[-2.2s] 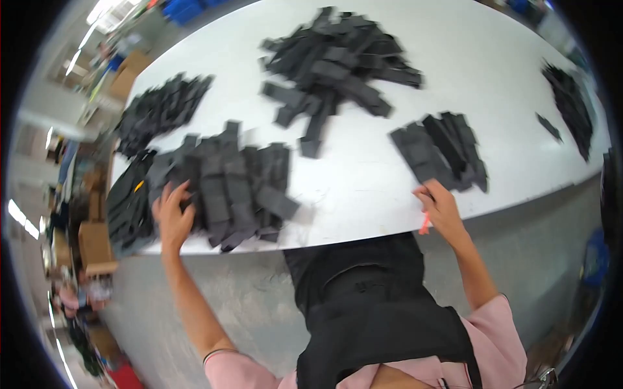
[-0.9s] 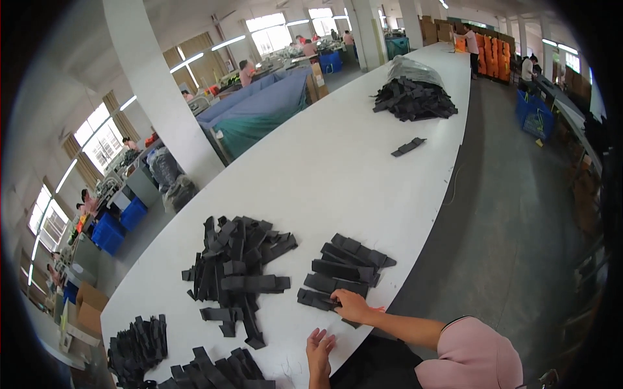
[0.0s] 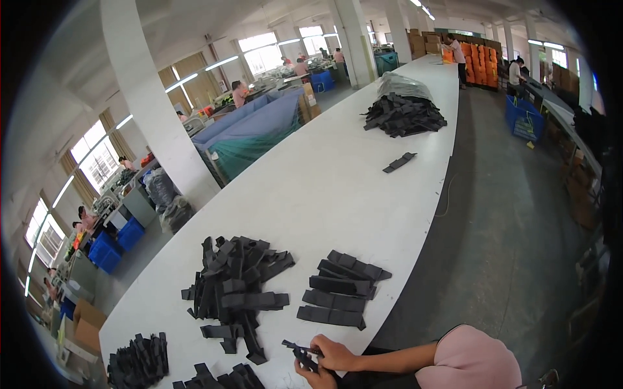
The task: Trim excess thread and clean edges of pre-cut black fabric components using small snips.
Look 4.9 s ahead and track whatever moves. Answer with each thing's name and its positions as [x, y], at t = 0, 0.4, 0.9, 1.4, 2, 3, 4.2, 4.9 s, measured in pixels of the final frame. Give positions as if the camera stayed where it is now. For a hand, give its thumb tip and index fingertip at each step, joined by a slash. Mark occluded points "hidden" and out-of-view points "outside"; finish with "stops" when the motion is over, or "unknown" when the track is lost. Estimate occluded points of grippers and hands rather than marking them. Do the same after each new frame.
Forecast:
small thread snips with orange cord: [315, 352] [323, 356] [314, 370] [310, 376] [310, 377] outside outside outside
dark gray looped fabric strap: [305, 358] [314, 364] [298, 382] [302, 386] [306, 385] outside outside outside
left hand: [318, 363]/[304, 356] [310, 372]/[313, 371] [284, 381]/[305, 383] [289, 379]/[309, 384] [293, 379]/[311, 386] [306, 382]/outside [320, 383]/outside [325, 384]/outside
right hand: [321, 358]/[315, 348] [330, 359]/[318, 357] [321, 375]/[305, 366] [322, 374]/[304, 371] [325, 374]/[310, 373] [329, 377]/[322, 382] [334, 379]/[329, 383] [336, 383]/[329, 388]

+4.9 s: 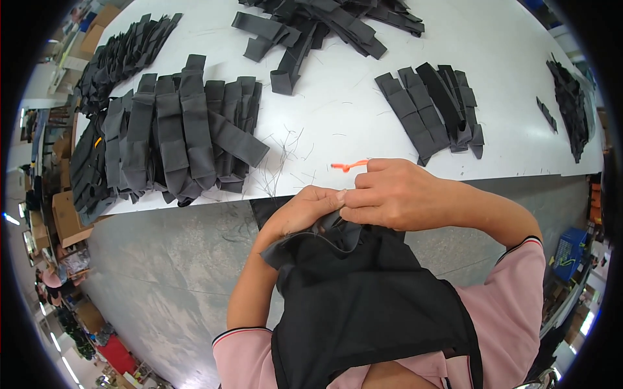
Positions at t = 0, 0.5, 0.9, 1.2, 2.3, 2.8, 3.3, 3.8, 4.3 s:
small thread snips with orange cord: [340, 218] [341, 221] [364, 200] [362, 223] [376, 205] [362, 199] [348, 196] [355, 195] [355, 186]
dark gray looped fabric strap: [321, 233] [322, 237] [329, 231] [335, 211] [346, 180] [313, 177] stops
left hand: [345, 193]/[349, 212] [348, 194]/[350, 216] [348, 193]/[353, 210] [342, 177]/[335, 202] [334, 196]/[320, 166] [326, 198]/[309, 168] [326, 199]/[308, 169] [321, 200]/[318, 171] [321, 194]/[312, 167]
right hand: [367, 211]/[355, 212] [373, 215]/[356, 216] [372, 213]/[361, 200] [366, 218]/[357, 211] [365, 195]/[358, 189] [366, 207]/[365, 187] [364, 210]/[361, 196] [356, 206]/[353, 187] [357, 193]/[353, 178]

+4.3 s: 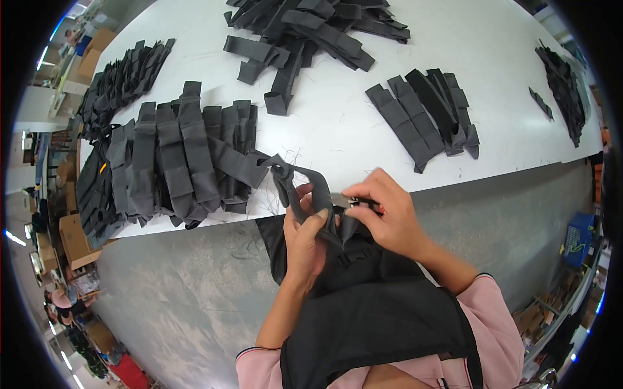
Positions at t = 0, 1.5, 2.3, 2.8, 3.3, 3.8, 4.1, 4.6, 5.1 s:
small thread snips with orange cord: [352, 201] [330, 241] [319, 215] [329, 216] [351, 216] [344, 209] [346, 215] [354, 212] [318, 232]
dark gray looped fabric strap: [311, 199] [295, 201] [297, 196] [301, 194] [300, 195] [304, 197] [304, 198] [305, 200] [292, 204]
left hand: [322, 211]/[312, 185] [268, 196]/[304, 176] [282, 198]/[309, 179] [284, 198]/[307, 187] [277, 199]/[297, 193] [283, 199]/[298, 194] [280, 200]/[298, 195] [286, 201]/[302, 196] [294, 203]/[302, 222]
right hand: [355, 208]/[350, 195] [340, 245]/[336, 235] [330, 220]/[324, 207] [335, 220]/[330, 205] [350, 220]/[349, 207] [347, 214]/[347, 201] [355, 216]/[353, 207] [351, 215]/[352, 205] [326, 235]/[322, 223]

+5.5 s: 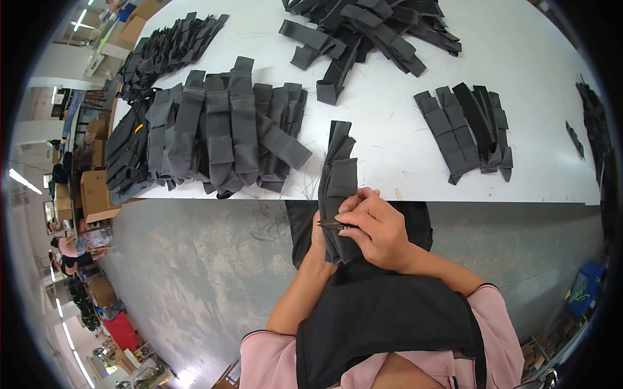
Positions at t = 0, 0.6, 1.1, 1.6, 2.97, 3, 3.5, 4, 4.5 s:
small thread snips with orange cord: [339, 227] [366, 230] [399, 196] [384, 193] [364, 189] [364, 189] [389, 166] [385, 171] [397, 170]
dark gray looped fabric strap: [338, 193] [339, 194] [337, 195] [341, 202] [354, 211] [353, 211] [363, 216] [361, 217] [359, 221]
left hand: [342, 192]/[352, 208] [317, 186]/[348, 173] [334, 192]/[341, 183] [338, 195]/[346, 185] [352, 204]/[358, 193] [352, 205]/[358, 193] [347, 197]/[352, 163] [354, 191]/[367, 165] [352, 194]/[372, 171]
right hand: [347, 229]/[344, 218] [352, 233]/[351, 219] [391, 204]/[397, 184] [383, 201]/[384, 182] [373, 200]/[372, 185] [373, 200]/[373, 185] [375, 178]/[370, 175] [386, 176]/[388, 164] [399, 176]/[401, 160]

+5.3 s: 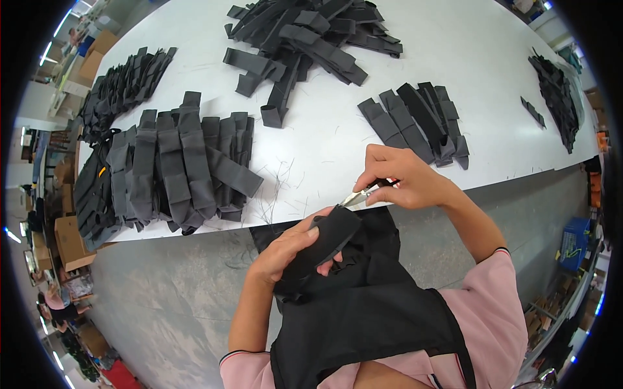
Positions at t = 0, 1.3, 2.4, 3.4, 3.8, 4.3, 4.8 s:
small thread snips with orange cord: [364, 194] [338, 163] [343, 200] [339, 206] [336, 207] [325, 209] [330, 209]
dark gray looped fabric strap: [321, 245] [317, 215] [306, 222] [310, 223] [313, 226] stops
left hand: [318, 229]/[337, 210] [300, 235]/[294, 189] [307, 212]/[317, 212] [314, 214]/[317, 211] [318, 216]/[320, 214] [324, 222]/[324, 214] [325, 221]/[324, 214]
right hand: [370, 204]/[360, 190] [321, 181]/[319, 179] [341, 207]/[338, 195] [345, 209]/[344, 199] [344, 210]/[339, 203] [332, 214]/[332, 203] [333, 211]/[332, 202]

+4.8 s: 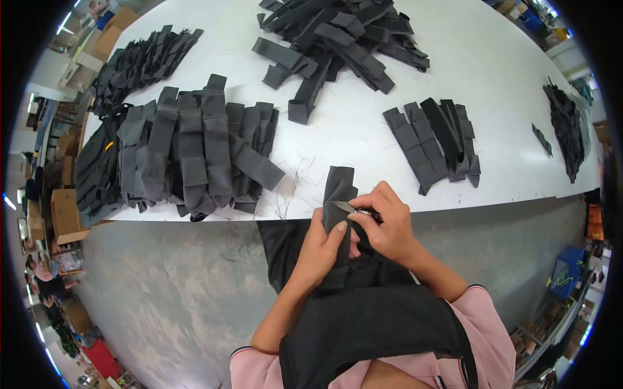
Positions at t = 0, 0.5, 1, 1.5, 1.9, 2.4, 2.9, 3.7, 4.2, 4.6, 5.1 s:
small thread snips with orange cord: [353, 210] [358, 215] [356, 222] [351, 240] [346, 202] [349, 224] [351, 228] [358, 202] [364, 202] [360, 204] [354, 210]
dark gray looped fabric strap: [337, 226] [338, 227] [335, 228] [333, 231] [338, 227] [332, 224] [324, 214] [324, 220] [326, 219] [333, 217] [334, 211]
left hand: [346, 222]/[344, 214] [345, 225]/[343, 216] [340, 223]/[337, 214] [335, 228]/[330, 222] [339, 231]/[339, 224] [333, 231]/[336, 224] [323, 216]/[327, 207] [321, 222]/[328, 209] [324, 225]/[329, 212] [332, 229]/[325, 202] [332, 231]/[325, 204]
right hand: [355, 212]/[357, 204] [358, 219]/[362, 209] [352, 230]/[354, 220] [346, 240]/[344, 232] [340, 209]/[335, 200] [353, 232]/[349, 217] [356, 236]/[354, 220] [361, 209]/[363, 195] [366, 208]/[367, 198] [358, 209]/[358, 195] [359, 214]/[350, 199]

